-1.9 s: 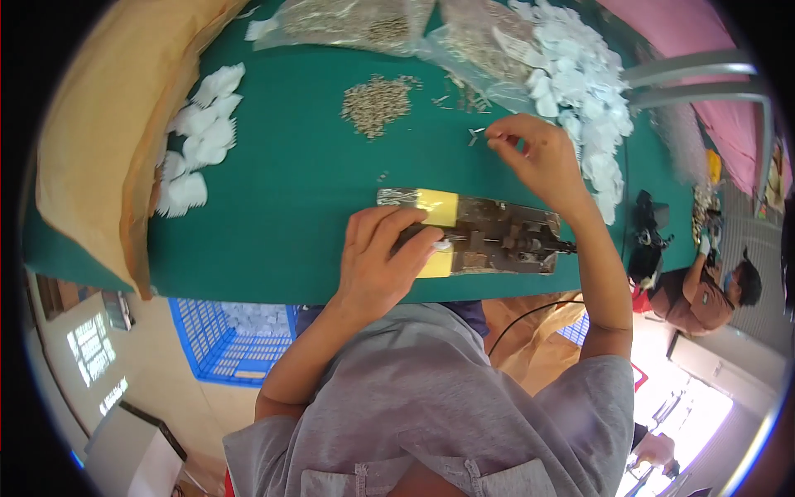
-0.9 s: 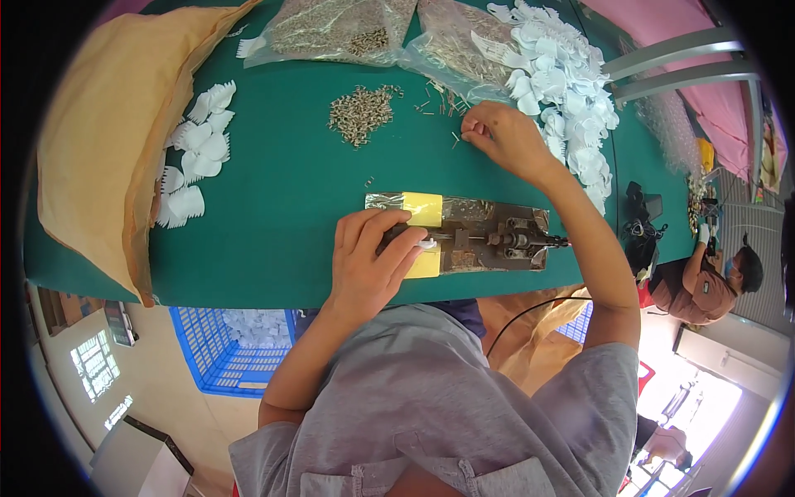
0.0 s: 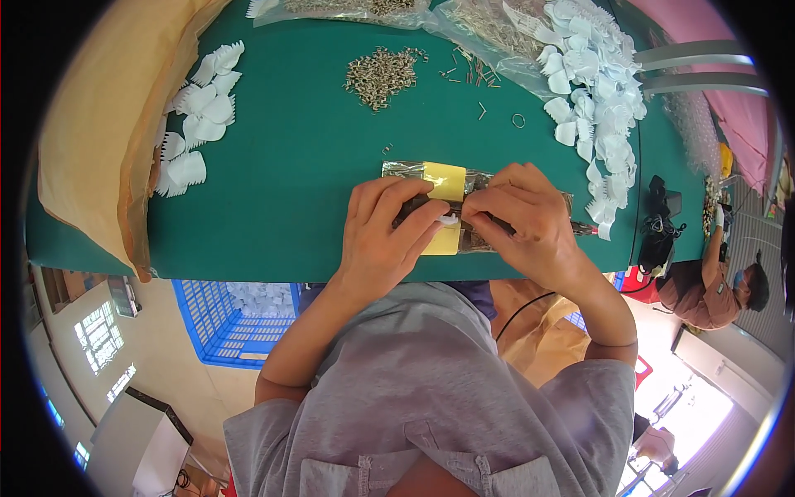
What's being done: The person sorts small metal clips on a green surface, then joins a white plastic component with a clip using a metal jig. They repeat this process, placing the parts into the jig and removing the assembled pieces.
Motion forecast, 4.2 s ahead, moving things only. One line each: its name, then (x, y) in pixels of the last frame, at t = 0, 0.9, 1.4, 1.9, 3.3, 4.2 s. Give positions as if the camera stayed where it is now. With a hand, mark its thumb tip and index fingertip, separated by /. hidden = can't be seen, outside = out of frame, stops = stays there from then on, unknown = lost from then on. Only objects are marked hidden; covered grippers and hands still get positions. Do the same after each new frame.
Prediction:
white plastic hair-claw half: hidden (472, 160) (448, 200) (443, 187) (443, 200) (439, 200)
left hand: (432, 226)/(442, 206) (429, 225)/(442, 201) (426, 226)/(427, 198) (426, 221)/(422, 182) (425, 225)/(431, 183) (428, 226)/(432, 185)
right hand: (476, 216)/(471, 206) (489, 167)/(489, 156) (461, 191)/(432, 186) (460, 195)/(449, 179) (467, 210)/(459, 199) (451, 221)/(445, 194)

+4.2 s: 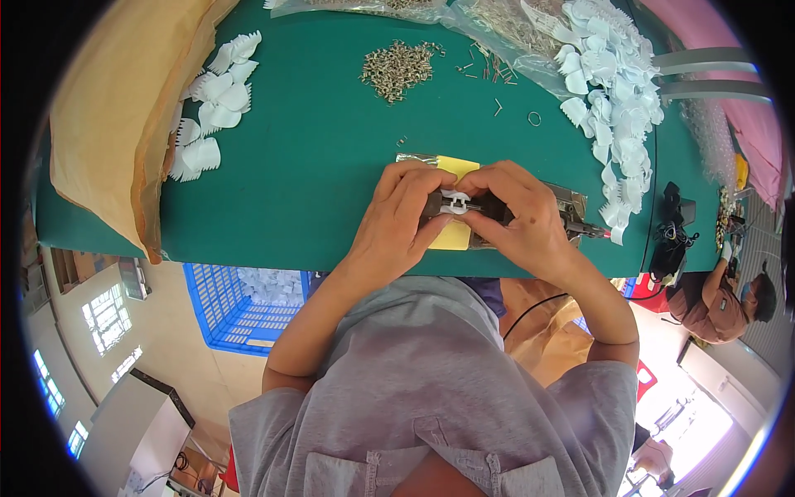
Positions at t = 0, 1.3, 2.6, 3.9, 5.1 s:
right hand: (465, 217)/(460, 189) (486, 170)/(480, 159) (468, 205)/(473, 196) (460, 208)/(475, 191) (649, 218)/(621, 203)

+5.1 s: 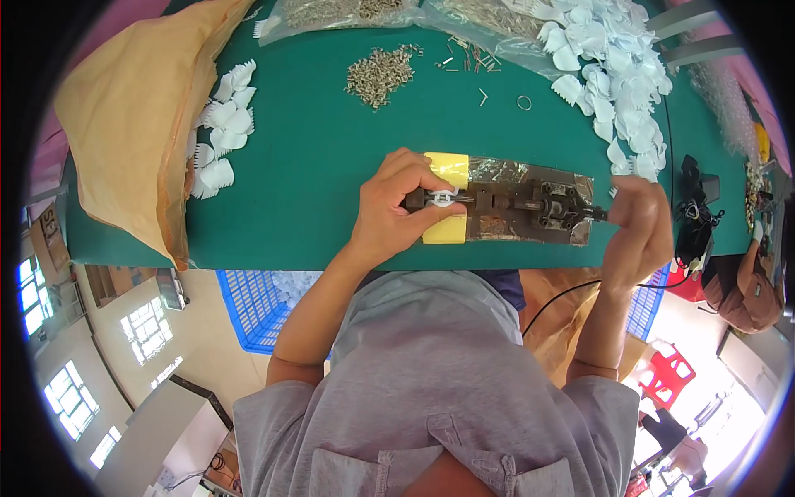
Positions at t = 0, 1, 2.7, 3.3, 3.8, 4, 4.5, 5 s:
white plastic hair-claw half: hidden hidden (455, 240) (451, 218) (448, 203) stops
white plastic hair-claw half: hidden hidden hidden (454, 150) (440, 180) (441, 186) (445, 190) (450, 190)
left hand: (461, 211)/(446, 192) (245, 145)/(231, 125) (445, 254)/(465, 236) (439, 235)/(453, 209) (431, 206)/(436, 152) (431, 211)/(438, 155) (443, 214)/(447, 163) (447, 211)/(447, 171)
right hand: (658, 195)/(627, 182) (651, 200)/(643, 196) (529, 156)/(536, 131) (475, 155)/(458, 134) (466, 188)/(455, 175) (466, 195)/(460, 189) (467, 196)/(465, 189) (507, 89)/(506, 83)

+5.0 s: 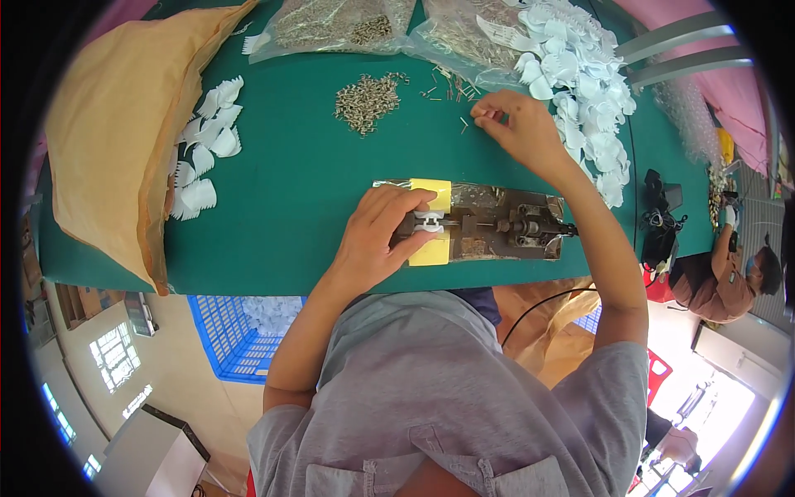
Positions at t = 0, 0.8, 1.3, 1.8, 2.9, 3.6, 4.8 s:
thin metal hinge pin: (465, 121) (444, 221) hidden hidden hidden hidden hidden
small metal spring: (404, 78) (404, 78) (404, 78) (406, 81) (428, 134) (431, 153) (428, 220)
right hand: (480, 118)/(479, 113) (456, 222)/(454, 206) (467, 193)/(463, 176) (416, 83)/(415, 76) (441, 133)/(436, 127) (443, 156)/(444, 150) (446, 224)/(447, 216)

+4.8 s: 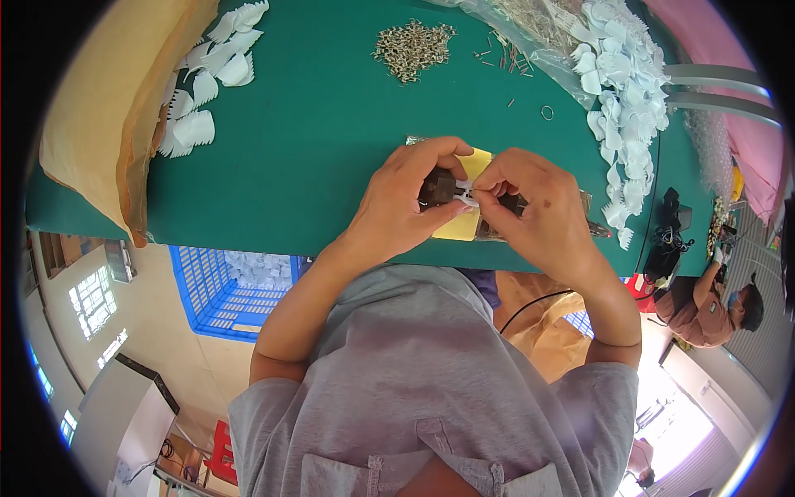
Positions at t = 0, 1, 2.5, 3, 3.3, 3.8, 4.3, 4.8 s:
left hand: (456, 207)/(463, 151) (464, 207)/(458, 184) (453, 199)/(452, 182) (236, 258)/(213, 226) (231, 101)/(225, 72) (211, 67)/(205, 61) (237, 66)/(234, 47) (380, 137)/(380, 76)
right hand: (482, 198)/(487, 191) (523, 107)/(522, 99) (653, 218)/(632, 208) (632, 216)/(617, 210) (629, 216)/(615, 210) (625, 209)/(622, 205) (595, 146)/(592, 140) (482, 178)/(486, 157)

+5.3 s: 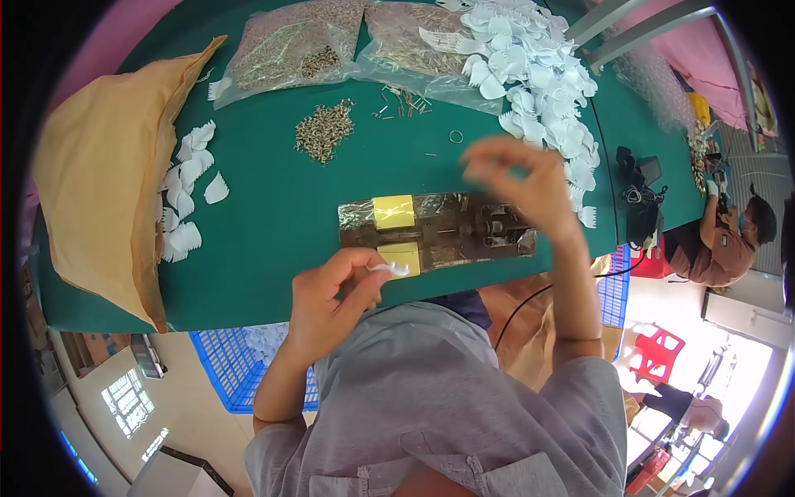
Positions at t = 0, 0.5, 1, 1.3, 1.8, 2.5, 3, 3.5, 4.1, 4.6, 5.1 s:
white plastic hair-claw half: (391, 268) (406, 253) (408, 250) (409, 248) (410, 245) (402, 244) stops
white plastic hair-claw half: hidden (494, 115) (455, 173) (423, 184) (402, 176) (398, 229) stops
left hand: (374, 274)/(376, 262) (398, 265)/(396, 256) (426, 250)/(417, 232) (412, 260)/(415, 230) (402, 250)/(397, 237) (403, 253)/(388, 205) (401, 255)/(393, 207) (398, 252)/(388, 207) (389, 250)/(388, 210) (399, 254)/(392, 228) (401, 252)/(394, 227)
right hand: (472, 189)/(465, 170) (509, 121)/(509, 112) (472, 182)/(459, 165) (438, 189)/(436, 185) (415, 193)/(414, 178) (416, 237)/(413, 225) (412, 247)/(408, 239) (418, 236)/(415, 226) (424, 251)/(420, 243) (452, 157)/(453, 150) (436, 227)/(437, 219)

